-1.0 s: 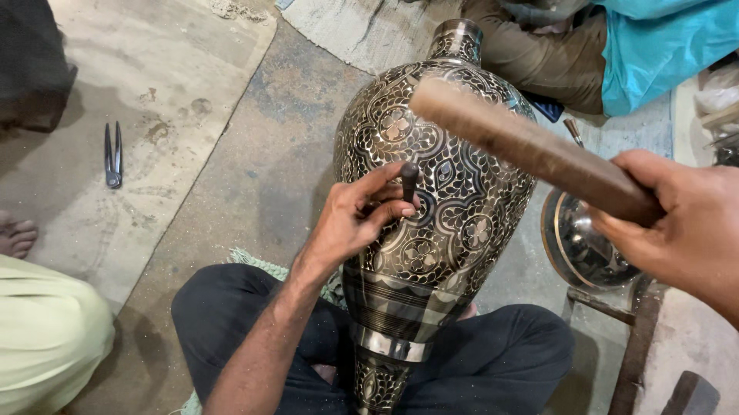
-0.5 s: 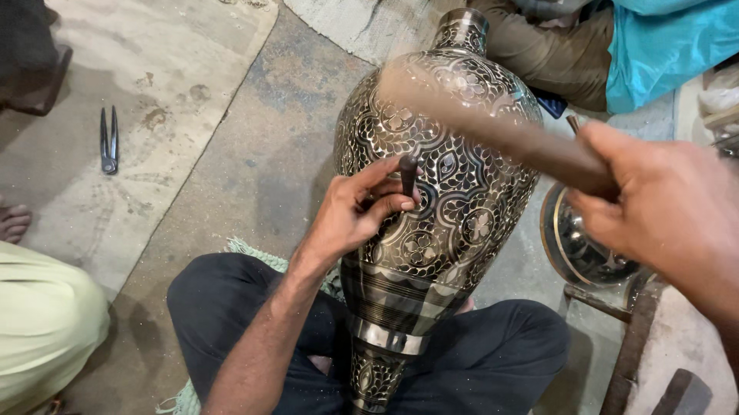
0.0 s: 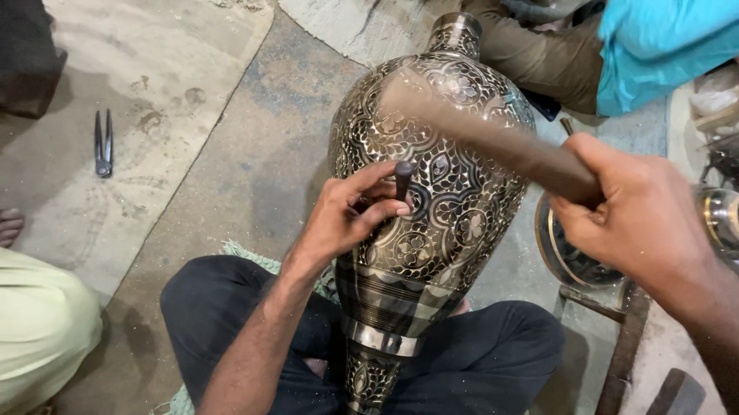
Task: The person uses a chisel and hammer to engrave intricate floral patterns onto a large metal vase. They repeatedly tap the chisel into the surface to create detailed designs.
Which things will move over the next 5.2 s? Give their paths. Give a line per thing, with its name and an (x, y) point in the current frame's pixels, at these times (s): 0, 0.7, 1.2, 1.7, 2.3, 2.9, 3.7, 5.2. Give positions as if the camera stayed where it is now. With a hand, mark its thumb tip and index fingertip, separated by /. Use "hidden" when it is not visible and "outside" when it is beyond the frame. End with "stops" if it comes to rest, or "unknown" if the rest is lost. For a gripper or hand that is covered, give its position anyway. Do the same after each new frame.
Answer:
wooden mallet stick: (499, 141) (520, 179) (523, 192) (591, 155) (535, 171) (509, 189) (488, 193) (480, 194)
small dark metal chisel: (402, 183) (426, 176) (458, 191) (458, 191) (446, 195) (440, 203) (430, 212) (416, 218)
left hand: (400, 207)/(399, 162) (423, 207)/(422, 169) (446, 212)/(461, 174) (444, 214)/(460, 176) (434, 214)/(448, 181) (425, 215)/(447, 182) (424, 225)/(435, 196) (421, 230)/(427, 210)
right hand: (553, 191)/(569, 174) (578, 229)/(586, 202) (583, 228)/(597, 217) (594, 214)/(618, 197) (583, 227)/(594, 199) (585, 223)/(590, 204) (580, 216)/(579, 198) (567, 226)/(571, 208)

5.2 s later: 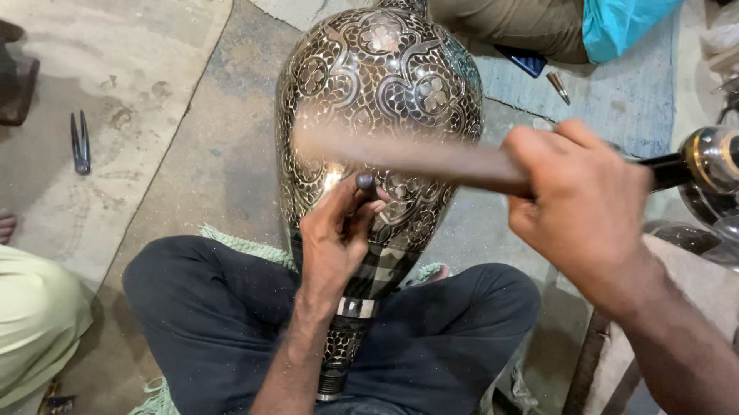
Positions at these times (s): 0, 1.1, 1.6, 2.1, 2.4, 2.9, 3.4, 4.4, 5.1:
wooden mallet stick: (425, 158) (508, 86) (431, 112) (402, 187) (379, 159) (378, 204) (371, 168) (463, 176) (524, 149)
small dark metal chisel: (365, 189) (349, 193) (354, 195) (357, 199) (360, 201) (361, 205) (363, 210) (372, 156) (401, 168)
left hand: (371, 201)/(375, 180) (363, 204)/(343, 175) (364, 204)/(348, 171) (365, 210)/(362, 187) (367, 207)/(364, 187) (368, 218)/(359, 203) (379, 222)/(367, 207) (375, 171)/(371, 136) (382, 187)/(400, 150)
right hand: (519, 186)/(518, 165) (492, 192)/(516, 155) (507, 193)/(522, 164) (510, 181)/(507, 173) (485, 183)/(482, 168) (492, 185)/(488, 177) (483, 199)/(486, 175) (499, 228)/(520, 208) (532, 203)/(551, 189)

